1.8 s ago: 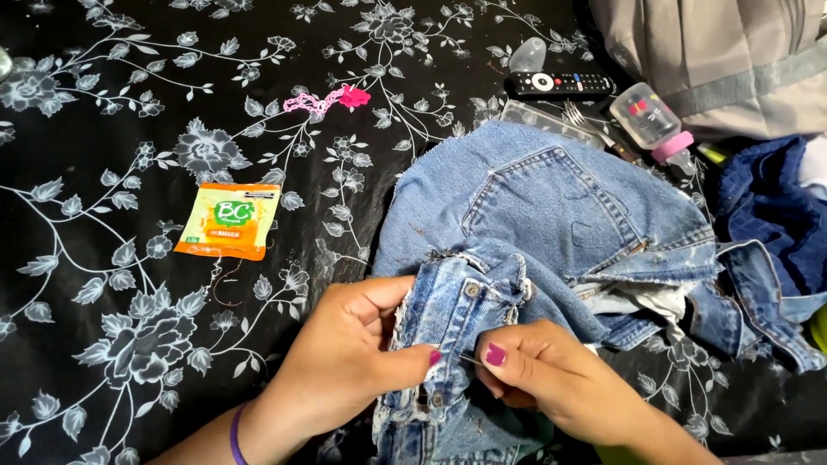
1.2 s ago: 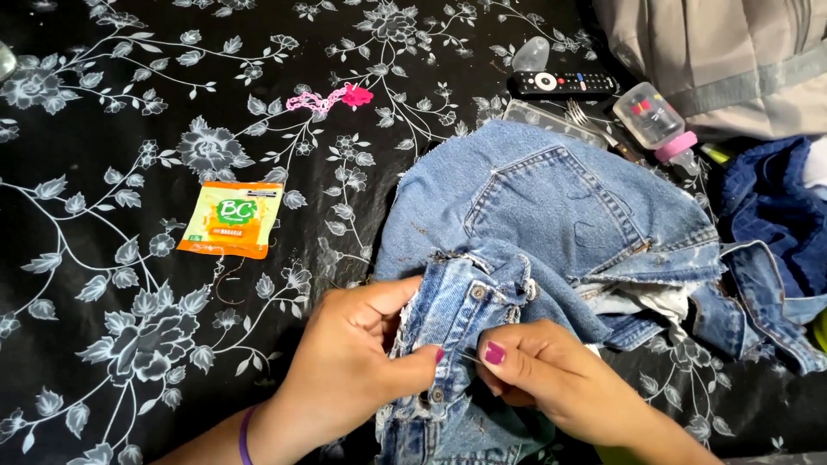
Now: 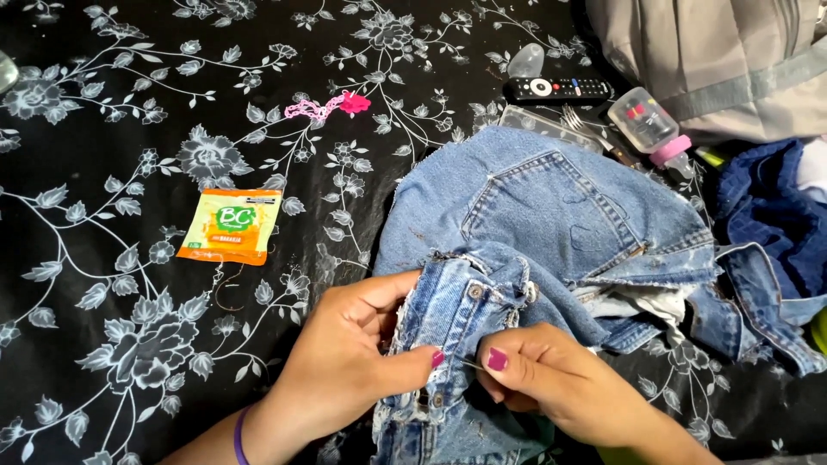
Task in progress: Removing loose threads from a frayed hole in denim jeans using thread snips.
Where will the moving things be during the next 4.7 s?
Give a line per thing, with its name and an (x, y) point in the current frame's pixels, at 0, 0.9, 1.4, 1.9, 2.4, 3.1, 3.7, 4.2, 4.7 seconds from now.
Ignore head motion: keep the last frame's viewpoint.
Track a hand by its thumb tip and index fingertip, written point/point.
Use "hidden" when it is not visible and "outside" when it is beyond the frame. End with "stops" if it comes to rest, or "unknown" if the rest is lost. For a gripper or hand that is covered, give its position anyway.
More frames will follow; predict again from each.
thin metal thread snips: (474, 366) (472, 367) (473, 366) (473, 368) (470, 366) (496, 342) (476, 372) (474, 370) (469, 370)
left hand: (449, 350)/(471, 295) (451, 347)/(463, 321) (453, 349)/(468, 317) (450, 350)/(465, 315) (451, 352)/(467, 332) (456, 349)/(473, 317) (457, 366)/(472, 295) (453, 361)/(465, 291) (442, 361)/(460, 315)
right hand: (487, 349)/(503, 406) (486, 357)/(506, 404) (486, 352)/(501, 406) (485, 354)/(504, 407) (482, 357)/(501, 404) (511, 333)/(529, 375) (487, 360)/(509, 407) (484, 359)/(512, 404) (480, 358)/(503, 406)

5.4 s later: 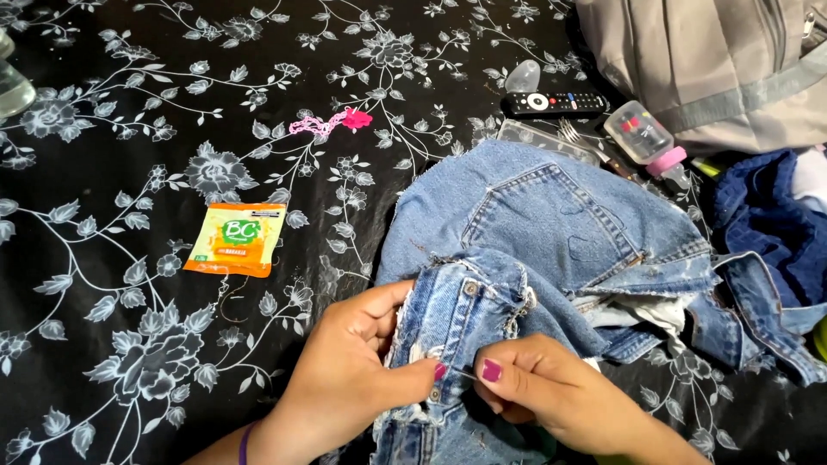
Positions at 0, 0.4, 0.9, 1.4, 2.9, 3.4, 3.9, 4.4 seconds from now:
left hand: (453, 361)/(464, 312) (449, 362)/(458, 294) (441, 364)/(428, 280) (435, 363)/(423, 257) (439, 369)/(451, 339) (445, 375)/(459, 347) (436, 370)/(451, 327) (435, 365)/(451, 329)

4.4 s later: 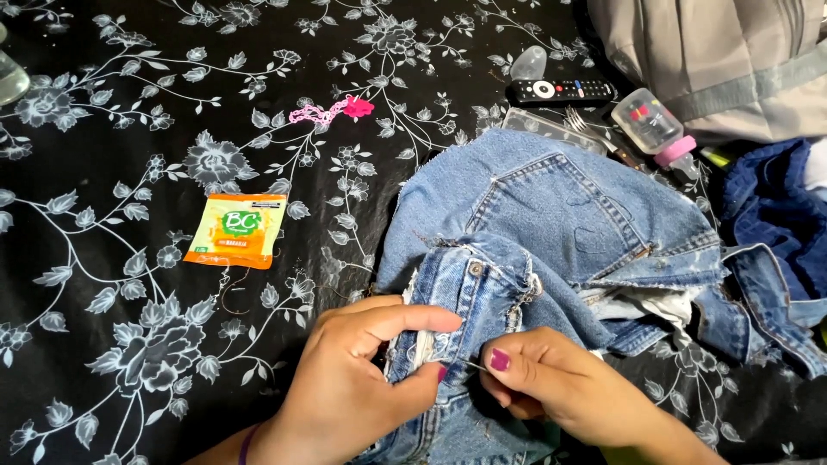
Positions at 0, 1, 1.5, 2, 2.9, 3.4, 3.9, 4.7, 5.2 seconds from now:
left hand: (438, 359)/(454, 323) (442, 360)/(455, 318) (438, 360)/(455, 315) (438, 362)/(454, 314) (442, 367)/(455, 308) (443, 363)/(456, 305) (445, 365)/(459, 309) (440, 364)/(460, 307) (440, 364)/(455, 303)

